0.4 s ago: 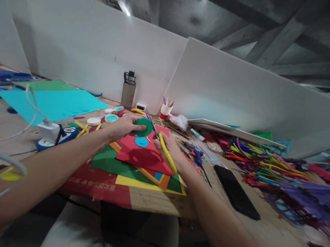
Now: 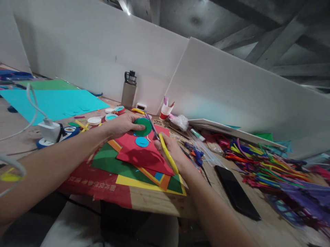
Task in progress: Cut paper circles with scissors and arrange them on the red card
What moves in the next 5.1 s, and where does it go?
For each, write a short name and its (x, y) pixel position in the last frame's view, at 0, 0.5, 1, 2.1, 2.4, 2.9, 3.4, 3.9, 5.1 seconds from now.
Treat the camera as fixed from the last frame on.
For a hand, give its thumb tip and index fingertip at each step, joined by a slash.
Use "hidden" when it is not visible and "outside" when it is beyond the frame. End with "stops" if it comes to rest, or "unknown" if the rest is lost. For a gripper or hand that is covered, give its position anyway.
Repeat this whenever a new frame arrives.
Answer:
yellow-handled scissors: (159, 137) (159, 139) (157, 139) (163, 134) (162, 136) (178, 133) (179, 132) (166, 133) (164, 134)
green paper circle: (143, 127) (143, 129) (140, 129) (140, 131) (146, 144) (157, 132) (158, 128) (140, 115) (150, 121)
left hand: (149, 128)/(148, 129) (147, 131)/(146, 130) (144, 132)/(145, 132) (144, 136)/(143, 136) (147, 148)/(147, 145) (165, 133)/(162, 133) (164, 128)/(161, 128) (149, 111)/(143, 112) (158, 119)/(155, 118)
right hand: (153, 141)/(154, 144) (153, 141)/(153, 145) (151, 143)/(152, 146) (155, 139)/(156, 135) (149, 145)/(153, 135) (166, 133)/(172, 129) (165, 132)/(170, 129) (157, 135)/(156, 132) (159, 133)/(157, 144)

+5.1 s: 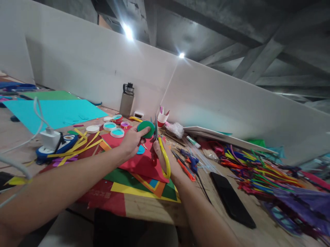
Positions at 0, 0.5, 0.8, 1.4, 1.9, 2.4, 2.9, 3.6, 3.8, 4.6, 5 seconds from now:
green paper circle: (146, 129) (147, 131) (146, 131) (146, 131) (147, 133) (146, 133) (146, 132) (145, 134) (146, 136) (144, 136) (144, 137)
left hand: (153, 127)/(150, 127) (153, 128)/(150, 128) (153, 129)/(151, 128) (153, 130)/(150, 129) (154, 132)/(151, 129) (154, 133)/(152, 131) (153, 134)/(151, 132) (152, 137)/(150, 135) (153, 140)/(149, 139) (149, 140)/(147, 135) (148, 143)/(146, 141)
right hand: (154, 140)/(153, 151) (152, 142)/(154, 150) (153, 142)/(153, 147) (153, 142)/(153, 148) (154, 143)/(155, 148) (153, 144)/(156, 149) (154, 144)/(158, 150) (153, 145)/(158, 152) (153, 146)/(158, 152) (154, 145)/(157, 152) (152, 147)/(156, 153)

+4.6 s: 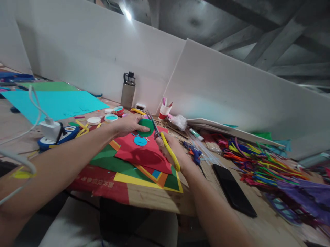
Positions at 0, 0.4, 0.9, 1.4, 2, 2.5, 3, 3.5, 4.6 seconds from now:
yellow-handled scissors: (160, 137) (159, 137) (160, 136) (173, 130) (165, 132) (162, 132) (162, 133) (162, 134) (162, 135)
green paper circle: (146, 127) (145, 129) (145, 130) (155, 135) (150, 121) (150, 121) (149, 121) stops
left hand: (151, 132)/(149, 127) (150, 134)/(147, 133) (147, 135)/(145, 134) (160, 139)/(157, 138) (156, 119)/(154, 120) (157, 118)/(154, 119) (156, 119)/(154, 118) (156, 120)/(154, 120) (155, 122)/(153, 120)
right hand: (156, 136)/(159, 144) (154, 139)/(158, 144) (154, 139)/(159, 143) (161, 134)/(166, 128) (157, 134)/(159, 130) (155, 135)/(155, 133) (156, 136)/(156, 135) (156, 137)/(157, 139) (157, 135)/(158, 140)

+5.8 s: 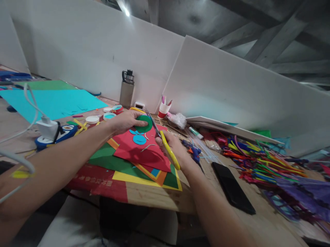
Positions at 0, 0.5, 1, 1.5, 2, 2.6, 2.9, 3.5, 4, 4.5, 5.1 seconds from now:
yellow-handled scissors: (160, 135) (159, 136) (158, 136) (158, 138) (162, 135) (172, 130) (172, 131) (159, 135) (164, 138) (162, 141) (160, 141)
green paper circle: (144, 124) (144, 126) (143, 128) (142, 129) (145, 133) (155, 133) (154, 132) (145, 125) (138, 123) (134, 132) (130, 134)
left hand: (151, 125)/(148, 125) (150, 129)/(147, 129) (149, 131)/(148, 130) (147, 132)/(147, 131) (149, 136)/(146, 135) (159, 132)/(154, 134) (161, 130)/(158, 130) (153, 125)/(150, 124) (143, 123)/(142, 120) (138, 135)/(136, 133) (136, 136)/(135, 135)
right hand: (154, 137)/(157, 141) (154, 139)/(155, 142) (154, 138)/(154, 142) (153, 139)/(154, 144) (156, 135)/(157, 137) (160, 134)/(166, 127) (158, 133)/(164, 128) (155, 138)/(158, 143) (164, 140)/(166, 135) (165, 142)/(167, 140) (141, 155)/(136, 153)

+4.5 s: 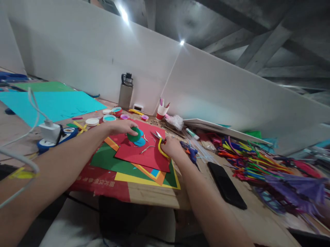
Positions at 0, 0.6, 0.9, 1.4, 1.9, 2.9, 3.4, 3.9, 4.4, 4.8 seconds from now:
green paper circle: (134, 134) (131, 136) (131, 136) (132, 138) (132, 137) (138, 139) (136, 146) stops
blue paper circle: hidden hidden hidden hidden hidden (150, 140) (153, 135) (151, 133) (153, 127) (145, 132)
white lid with blue lining: (117, 125) (117, 125) (117, 125) (117, 125) (117, 125) (117, 125) (117, 125) (122, 123) (122, 124) (136, 125)
thin paper trimmings: (147, 148) (147, 148) (147, 148) (141, 173) (138, 186) hidden hidden hidden hidden hidden
left hand: (138, 136)/(137, 135) (136, 138)/(135, 137) (136, 138)/(135, 137) (134, 138)/(134, 137) (134, 138)/(134, 138) (142, 140)/(139, 139) (120, 120)/(116, 120) (117, 116)/(117, 116) (117, 118)/(120, 117) (132, 121)/(134, 119)
right hand: (163, 143)/(166, 141) (142, 156)/(137, 154) (148, 141)/(147, 136) (145, 173)/(140, 167) (140, 156)/(143, 143) (151, 138)/(152, 139) (153, 135)/(156, 135) (153, 132)/(153, 134) (160, 132)/(156, 129) (150, 132)/(150, 133)

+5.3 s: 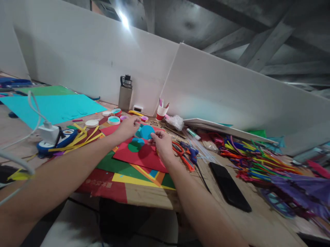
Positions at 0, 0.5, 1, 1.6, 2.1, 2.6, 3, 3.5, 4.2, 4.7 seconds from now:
blue paper circle: (147, 132) (147, 133) (148, 132) hidden hidden (147, 128) (149, 130) (152, 136) (147, 131) (148, 121)
white lid with blue lining: (139, 129) (146, 134) (148, 133) (152, 132) (149, 127) (150, 129) (148, 130) (150, 135) (145, 131) (151, 121)
left hand: (139, 125)/(141, 124) (148, 125)/(149, 128) (149, 137)/(152, 129) (153, 129)/(156, 126) (152, 124)/(154, 124) (155, 132)/(155, 124) (148, 120)/(151, 129) (153, 127)/(154, 129) (146, 119)/(149, 130) (156, 134)/(158, 116)
right hand: (150, 133)/(152, 134) (152, 132)/(155, 135) (149, 135)/(153, 134) (154, 129)/(154, 131) (156, 126)/(152, 128) (161, 125)/(151, 130) (151, 133)/(151, 125) (152, 132)/(152, 130) (149, 135)/(150, 133) (168, 124)/(160, 127)

